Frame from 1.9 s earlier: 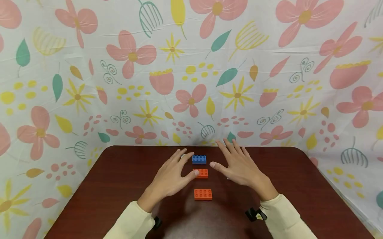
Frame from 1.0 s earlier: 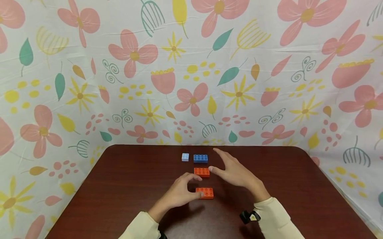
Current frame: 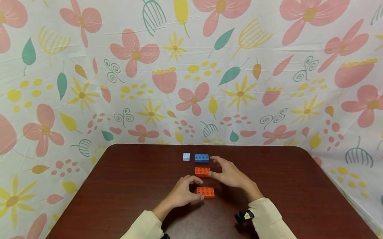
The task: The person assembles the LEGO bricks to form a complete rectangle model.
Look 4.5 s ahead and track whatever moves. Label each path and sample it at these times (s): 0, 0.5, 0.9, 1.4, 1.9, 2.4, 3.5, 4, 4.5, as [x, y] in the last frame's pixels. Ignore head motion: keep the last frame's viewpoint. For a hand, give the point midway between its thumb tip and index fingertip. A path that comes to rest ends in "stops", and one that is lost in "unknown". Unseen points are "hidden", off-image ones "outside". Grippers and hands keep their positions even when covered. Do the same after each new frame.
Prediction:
orange 2x4 LEGO brick: [205, 193] [205, 193] [205, 193] [206, 192] [205, 191] [203, 188] [195, 181] [194, 181] [195, 185]
orange 2x4 LEGO brick: [202, 171] [202, 171] [202, 171] [202, 171] [202, 171] [203, 172] [216, 173] [216, 180] [215, 185]
left hand: [210, 191] [209, 193] [209, 194] [209, 194] [209, 192] [207, 189] [199, 182] [198, 182] [200, 186]
right hand: [216, 165] [213, 168] [211, 171] [211, 171] [210, 172] [211, 172] [224, 175] [223, 181] [223, 187]

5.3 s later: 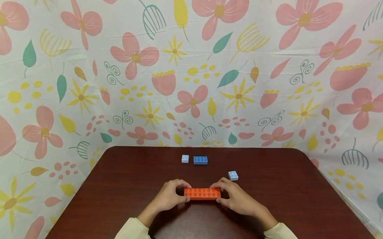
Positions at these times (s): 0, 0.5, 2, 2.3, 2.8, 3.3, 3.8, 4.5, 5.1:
right hand: [219, 194] [217, 197] [217, 185] [216, 173] [213, 163] [211, 159] [212, 157] [210, 160] [211, 160]

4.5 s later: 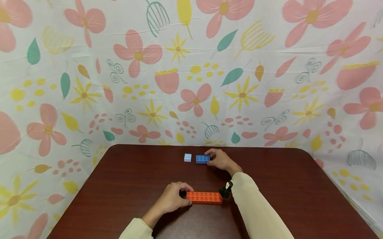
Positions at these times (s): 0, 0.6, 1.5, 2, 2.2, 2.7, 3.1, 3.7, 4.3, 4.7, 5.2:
blue 2x4 LEGO brick: [203, 159] [203, 160] [204, 160] [206, 163] [207, 167] [208, 178] [207, 186] [206, 192] stops
left hand: [200, 199] [200, 198] [200, 198] [200, 198] [200, 199] [199, 199] [199, 198] [200, 198] [199, 197] [204, 193] [206, 193]
right hand: [212, 159] [213, 159] [215, 161] [216, 164] [217, 168] [219, 180] [218, 188] [217, 193] stops

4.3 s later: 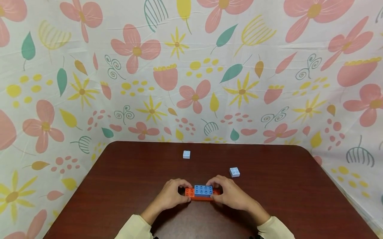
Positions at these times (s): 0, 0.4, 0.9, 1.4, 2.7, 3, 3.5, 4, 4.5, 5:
left hand: [198, 195] [203, 190] stops
right hand: [214, 192] [215, 193] [215, 192] [214, 192] [213, 192] [213, 193] [214, 192] [224, 179] [233, 172] [239, 171]

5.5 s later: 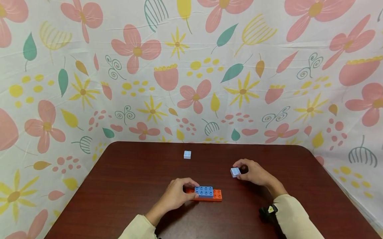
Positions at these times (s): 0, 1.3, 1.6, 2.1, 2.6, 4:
light blue 2x2 LEGO brick: [236, 172] [230, 176] [227, 180] [222, 187] [219, 191] [217, 191]
right hand: [241, 172] [237, 177] [233, 181] [227, 188] [224, 191] [222, 194]

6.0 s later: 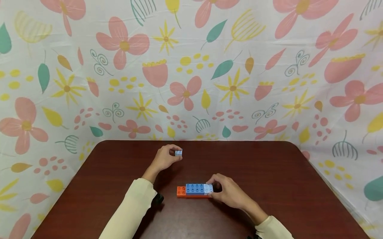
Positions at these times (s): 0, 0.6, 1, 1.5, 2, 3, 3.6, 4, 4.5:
light blue 2x2 LEGO brick: [178, 153] [178, 153] [178, 153] [178, 152] [179, 152] [179, 164] [180, 178] [180, 183] [181, 187]
left hand: [187, 154] [185, 149] [186, 150] [186, 152] [186, 152] [187, 164] [187, 180] [188, 185] [189, 189]

